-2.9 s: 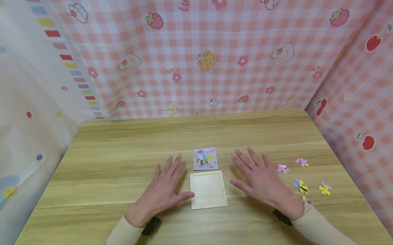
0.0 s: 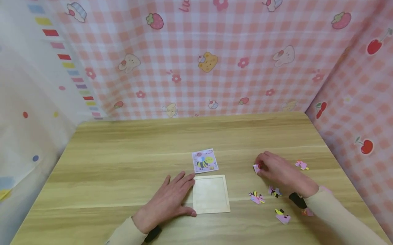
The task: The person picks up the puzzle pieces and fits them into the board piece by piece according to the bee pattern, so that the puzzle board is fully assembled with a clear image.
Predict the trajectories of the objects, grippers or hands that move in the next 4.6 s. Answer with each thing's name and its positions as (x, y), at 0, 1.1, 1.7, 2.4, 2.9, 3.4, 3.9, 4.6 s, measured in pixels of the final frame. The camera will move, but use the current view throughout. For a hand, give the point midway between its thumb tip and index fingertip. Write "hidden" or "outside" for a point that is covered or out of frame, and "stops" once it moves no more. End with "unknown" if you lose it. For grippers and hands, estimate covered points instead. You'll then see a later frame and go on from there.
pink corner puzzle piece with red flower: (257, 168) (244, 168) (227, 171) (212, 174) (205, 178) (200, 181) (199, 184) (200, 185)
right hand: (253, 166) (241, 164) (225, 168) (212, 169) (205, 172) (200, 175) (199, 178) (199, 179)

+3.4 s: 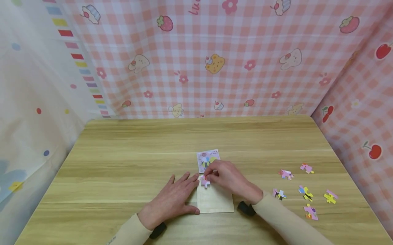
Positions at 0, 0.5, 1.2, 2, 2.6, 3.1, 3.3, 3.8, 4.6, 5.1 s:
right hand: (205, 174) (204, 177) (204, 179) (224, 176) (246, 171) (263, 165) (268, 164) (275, 165) (277, 171) (278, 171)

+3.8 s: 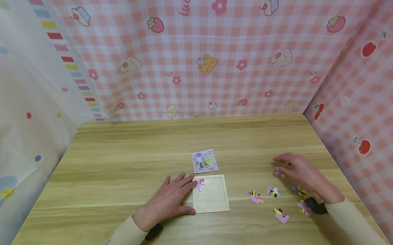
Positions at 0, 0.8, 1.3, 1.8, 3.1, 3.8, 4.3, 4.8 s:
pink edge puzzle piece with bee antenna: (279, 174) (279, 171) (279, 169) (276, 166) (258, 168) (247, 170) (238, 173) (231, 176)
right hand: (269, 163) (271, 169) (272, 168) (269, 165) (251, 166) (239, 169) (232, 172) (225, 174)

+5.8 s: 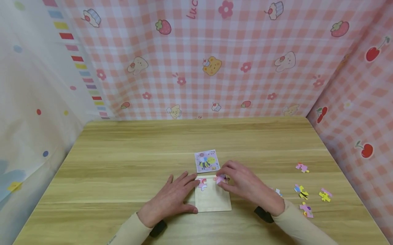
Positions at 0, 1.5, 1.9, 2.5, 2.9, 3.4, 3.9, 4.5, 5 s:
pink edge puzzle piece with bee antenna: (221, 180) (211, 182) stops
right hand: (216, 177) (207, 180) (207, 180) (207, 181) (207, 180) (208, 180) (218, 178) (239, 172) (258, 164)

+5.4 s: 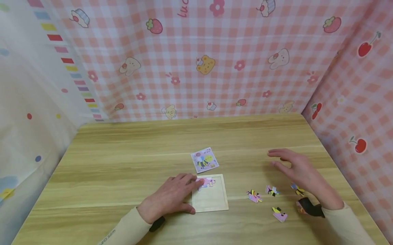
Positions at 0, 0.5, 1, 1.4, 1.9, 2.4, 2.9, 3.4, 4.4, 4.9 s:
pink corner puzzle piece with yellow tab: (298, 165) (298, 165) (298, 165) (298, 165) (293, 167) (292, 166) (294, 165) (291, 165) (278, 166) (269, 168)
right hand: (265, 158) (277, 154) (287, 153) (291, 155) (288, 161) (285, 164) (286, 163) (285, 161) (274, 162) (265, 163)

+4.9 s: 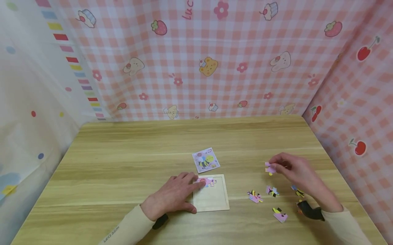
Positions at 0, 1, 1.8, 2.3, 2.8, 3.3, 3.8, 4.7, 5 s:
pink corner puzzle piece with yellow tab: (270, 168) (249, 171) (237, 172) (231, 174) (225, 175) (222, 178) (219, 181) stops
right hand: (266, 164) (245, 166) (236, 167) (229, 169) (224, 170) (220, 171) (218, 174) stops

